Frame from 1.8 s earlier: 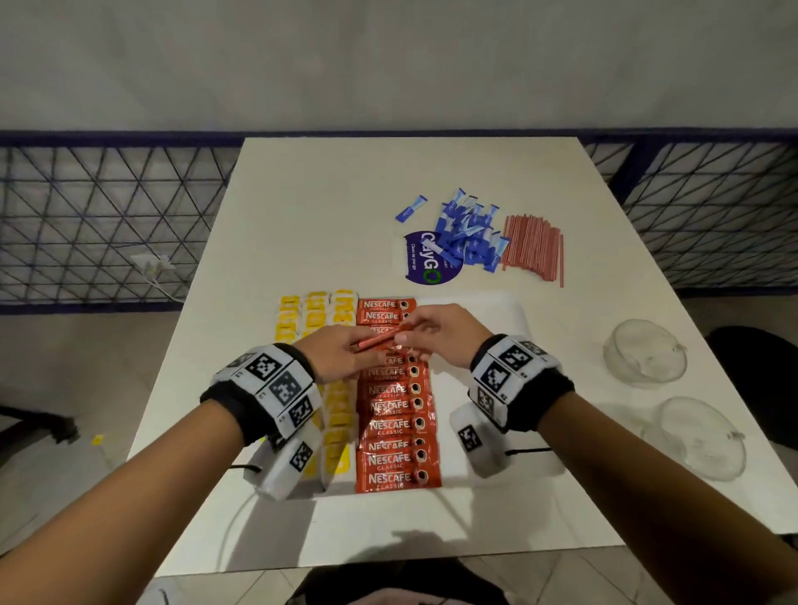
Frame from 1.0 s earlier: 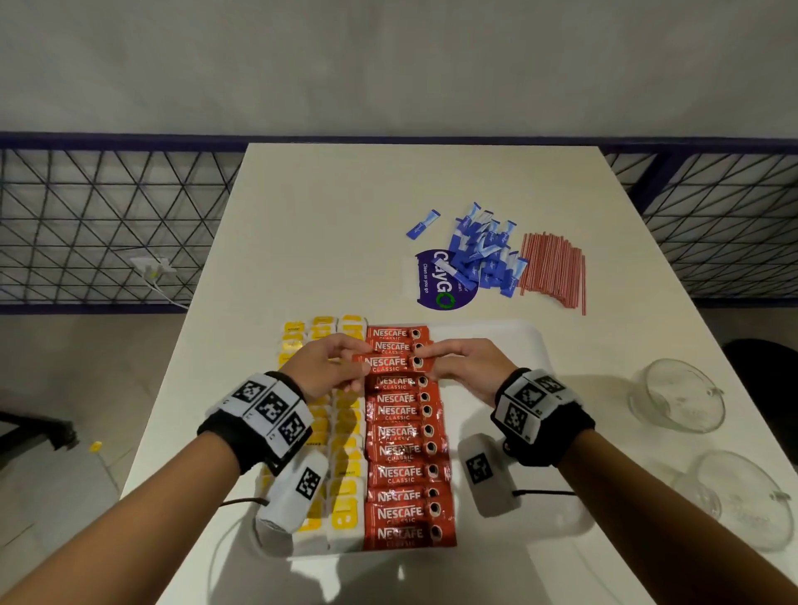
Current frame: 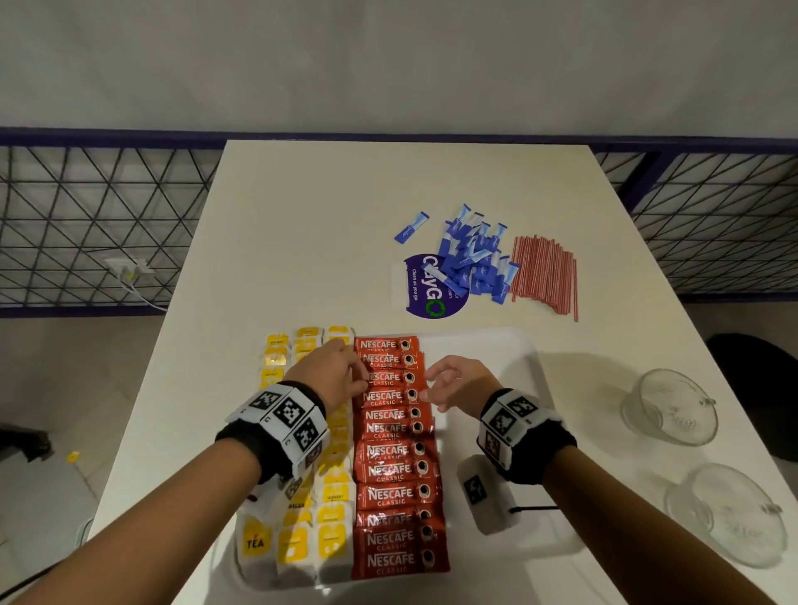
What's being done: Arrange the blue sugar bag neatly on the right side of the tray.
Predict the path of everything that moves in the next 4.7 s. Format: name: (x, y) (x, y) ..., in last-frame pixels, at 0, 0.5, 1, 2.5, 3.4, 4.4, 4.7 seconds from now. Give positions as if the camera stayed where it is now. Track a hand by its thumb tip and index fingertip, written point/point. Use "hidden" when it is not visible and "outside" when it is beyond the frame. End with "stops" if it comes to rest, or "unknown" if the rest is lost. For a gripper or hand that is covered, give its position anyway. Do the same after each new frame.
bunch of blue sugar sachets: (486, 273) (486, 273) (466, 263) (450, 326) (368, 344) (407, 358) (406, 333)
blue sugar sachet: hidden hidden hidden hidden (455, 401) (486, 330) (462, 336)
left hand: (370, 375)/(366, 372) (386, 290)/(386, 283) (386, 282)/(389, 284) (446, 274)/(457, 299) (386, 311)/(371, 320) (445, 333)/(456, 369) (436, 333)/(425, 343)
right hand: (417, 397)/(424, 383) (473, 272)/(493, 274) (476, 272)/(477, 247) (449, 331)/(449, 299) (467, 405)/(468, 382) (462, 345)/(478, 331) (480, 336)/(478, 326)

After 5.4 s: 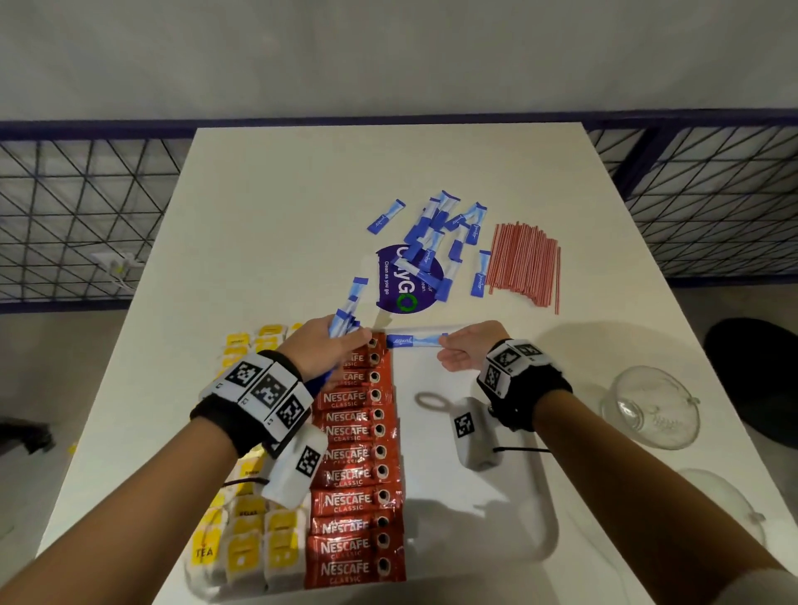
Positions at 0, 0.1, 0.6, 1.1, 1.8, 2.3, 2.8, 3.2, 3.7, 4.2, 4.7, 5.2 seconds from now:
bunch of blue sugar sachets: (340, 327) (338, 327) (345, 333) (379, 351) (368, 332) (390, 322) (411, 336) (407, 329) (392, 350) (363, 362) (350, 354) (370, 349)
blue sugar sachet: hidden hidden hidden (413, 331) (426, 338) (419, 357) (426, 351) (424, 348) hidden hidden hidden (420, 347)
blue sugar sachet: hidden hidden hidden hidden hidden hidden hidden hidden hidden hidden (409, 341) (422, 371)
left hand: (372, 330)/(357, 343) (369, 330)/(353, 342) (375, 337)/(363, 346) (411, 368)/(399, 365) (403, 334)/(385, 350) (397, 330)/(380, 326) (409, 351)/(396, 336) (413, 343)/(395, 328) (430, 348)/(423, 349) (413, 384)/(402, 347) (392, 363)/(393, 359) (397, 361)/(391, 363)
right hand: (438, 344)/(443, 351) (440, 343)/(442, 351) (427, 320)/(443, 333) (426, 310)/(423, 311) (450, 335)/(446, 326) (449, 357)/(449, 362) (435, 348)/(449, 361) (437, 339)/(452, 359) (413, 325)/(416, 316) (383, 350)/(387, 351) (414, 333)/(427, 328) (451, 363)/(447, 364)

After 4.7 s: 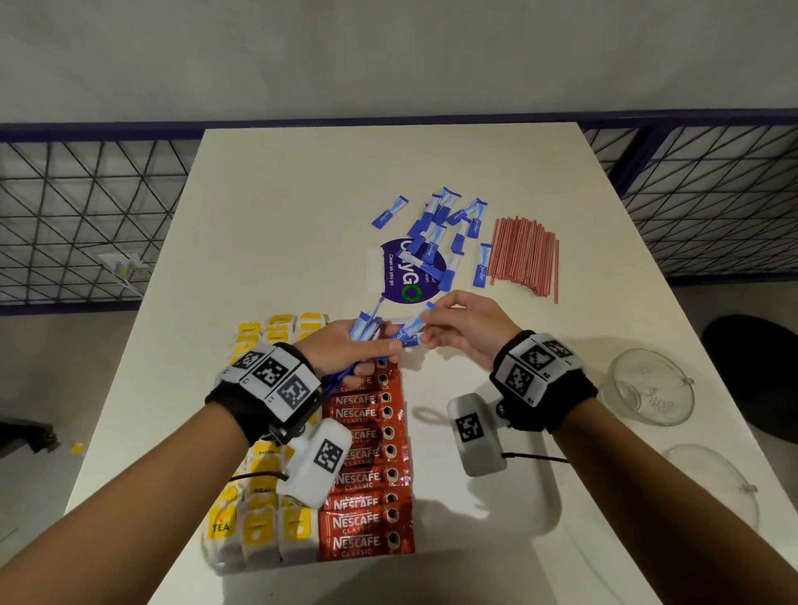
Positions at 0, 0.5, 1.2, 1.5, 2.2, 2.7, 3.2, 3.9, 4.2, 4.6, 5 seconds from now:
bunch of blue sugar sachets: (359, 337) (377, 334) (409, 334) (413, 337) (408, 338) (363, 349) (353, 324) (405, 343) (414, 347) (415, 348) (421, 339)
blue sugar sachet: (415, 326) (428, 356) (431, 350) stops
blue sugar sachet: hidden hidden hidden hidden (424, 328) (407, 325) (402, 345) (430, 364) (431, 360) (431, 359) hidden
left hand: (399, 345)/(400, 342) (404, 345)/(398, 346) (417, 348)/(399, 332) (415, 346)/(400, 329) (438, 369)/(433, 346) (374, 380)/(377, 374) (384, 336)/(362, 348) (410, 357)/(400, 336) (417, 361)/(408, 341) (417, 357)/(407, 339) (437, 360)/(423, 339)
right hand: (420, 316)/(433, 311) (455, 347)/(451, 349) (438, 348)/(450, 351) (438, 342)/(452, 348) (420, 338)/(414, 320) (436, 322)/(441, 326) (430, 339)/(433, 342) (453, 370)/(454, 366) (450, 366)/(459, 365) (449, 360)/(460, 361) (438, 347)/(437, 319)

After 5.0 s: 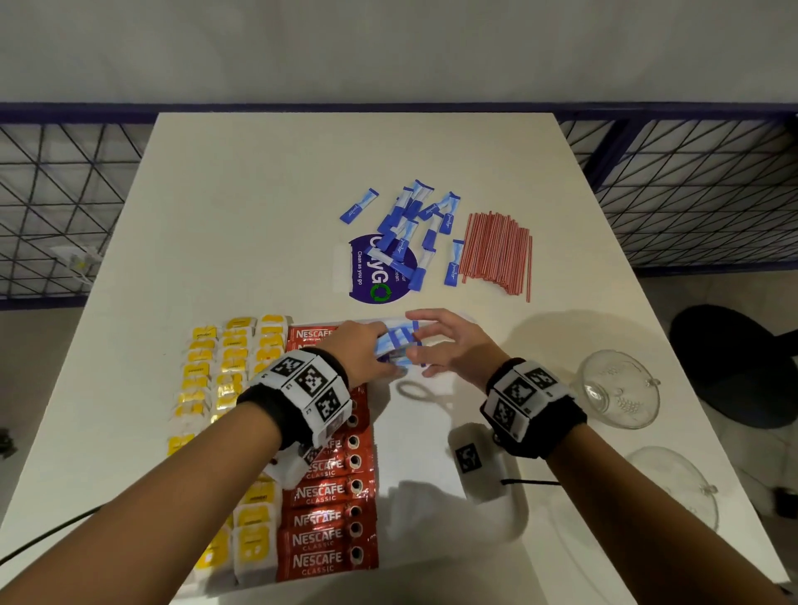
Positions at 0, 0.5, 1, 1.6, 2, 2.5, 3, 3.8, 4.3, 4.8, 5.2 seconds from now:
bunch of blue sugar sachets: (388, 343) (377, 344) (359, 346) (357, 343) (380, 360) (378, 354) (385, 369) (349, 375) (354, 369) (345, 365) (354, 366)
blue sugar sachet: (403, 334) (400, 336) (402, 364) (396, 382) (400, 377) stops
blue sugar sachet: hidden hidden hidden hidden hidden hidden (399, 365) (385, 370) (409, 382) (404, 403) (399, 393)
left hand: (404, 365)/(390, 342) (407, 360)/(411, 350) (389, 352)/(369, 374) (370, 353)/(361, 352) (387, 377)/(368, 360) (389, 375)/(372, 361) (415, 393)/(406, 366) (388, 386)/(372, 379) (378, 370)/(373, 378) (358, 367)/(354, 368) (363, 372)/(360, 371)
right hand: (403, 353)/(403, 323) (420, 334)/(414, 324) (427, 365)/(429, 357) (422, 383)/(430, 379) (414, 376)/(422, 374) (418, 369)/(429, 369) (397, 361)/(400, 358) (418, 359)/(425, 353) (438, 376)/(441, 376) (436, 403)/(437, 400) (426, 391)/(429, 391)

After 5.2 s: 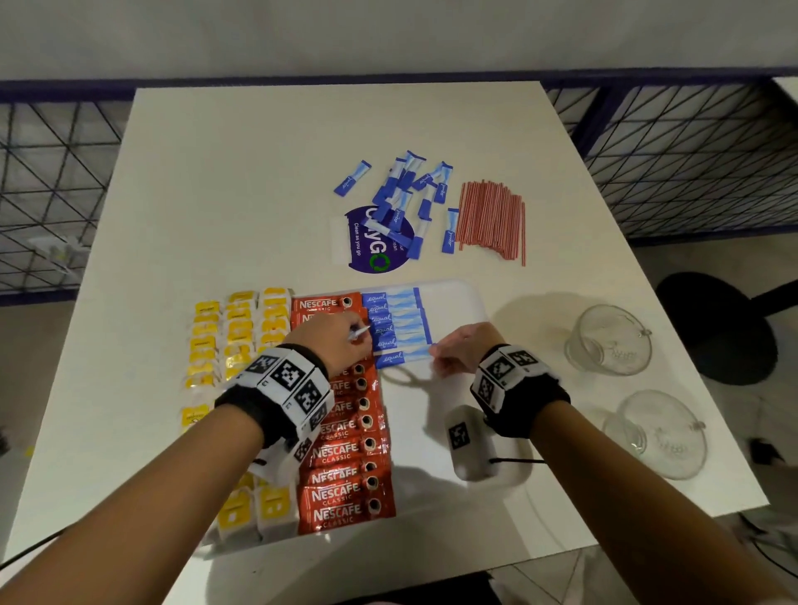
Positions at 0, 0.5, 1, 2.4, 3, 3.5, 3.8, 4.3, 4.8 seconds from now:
bunch of blue sugar sachets: (360, 332) (390, 345) (387, 342) (355, 337) (377, 347) hidden hidden hidden (397, 316)
blue sugar sachet: hidden hidden hidden (406, 354) (411, 369) stops
left hand: (370, 336)/(366, 337) (397, 353)/(380, 336) (390, 353)/(375, 339) (386, 354)/(391, 341) (391, 362)/(377, 352) (397, 369)/(379, 355) (395, 370)/(378, 354) (395, 368)/(377, 354) (423, 357)/(413, 295)
right hand: (430, 354)/(433, 353) (428, 351)/(436, 360) (427, 346)/(438, 356) (433, 352)/(432, 343) (430, 366)/(441, 361) (426, 362)/(443, 352) (425, 360)/(441, 354) (426, 362)/(437, 353) (390, 330)/(386, 308)

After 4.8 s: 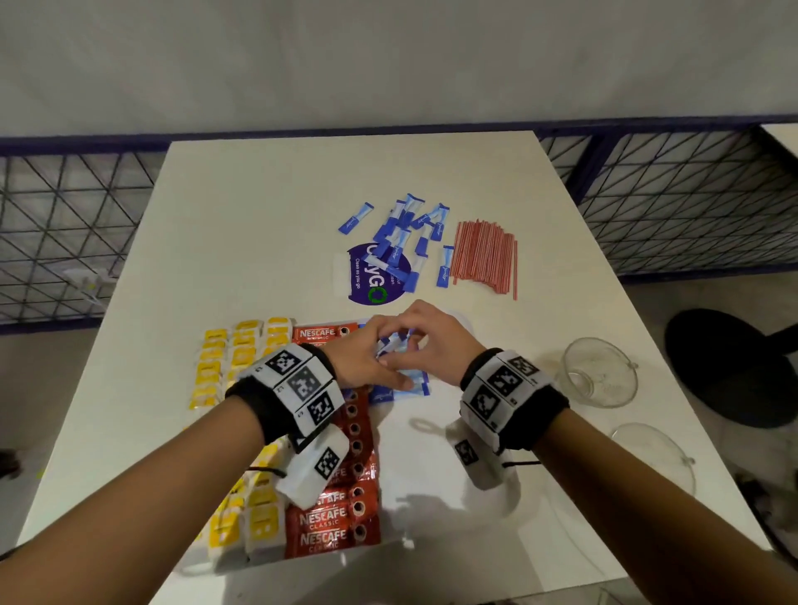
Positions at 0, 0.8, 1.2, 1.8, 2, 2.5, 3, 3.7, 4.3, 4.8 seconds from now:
bunch of blue sugar sachets: (388, 346) (353, 376) (362, 382) (364, 372) (374, 377) (386, 389) (383, 381) (377, 391) (372, 399) (382, 405)
blue sugar sachet: hidden (378, 368) (377, 378) (411, 419) (402, 411) stops
blue sugar sachet: hidden hidden hidden hidden hidden hidden hidden (396, 385) (408, 411) (407, 424)
left hand: (410, 385)/(404, 326) (376, 392)/(378, 395) (387, 389)/(385, 398) (370, 392)/(351, 393) (377, 397)/(363, 395) (389, 404)/(375, 393) (394, 394)/(370, 393) (384, 379)/(386, 395) (396, 422)/(380, 418) (395, 425)/(378, 409)
right hand: (378, 358)/(376, 337) (390, 362)/(381, 353) (381, 374)/(387, 374) (441, 422)/(446, 418) (430, 420)/(437, 416) (421, 408)/(435, 409) (414, 395)/(423, 386) (407, 377)/(412, 376) (439, 413)/(442, 408) (423, 424)/(432, 415)

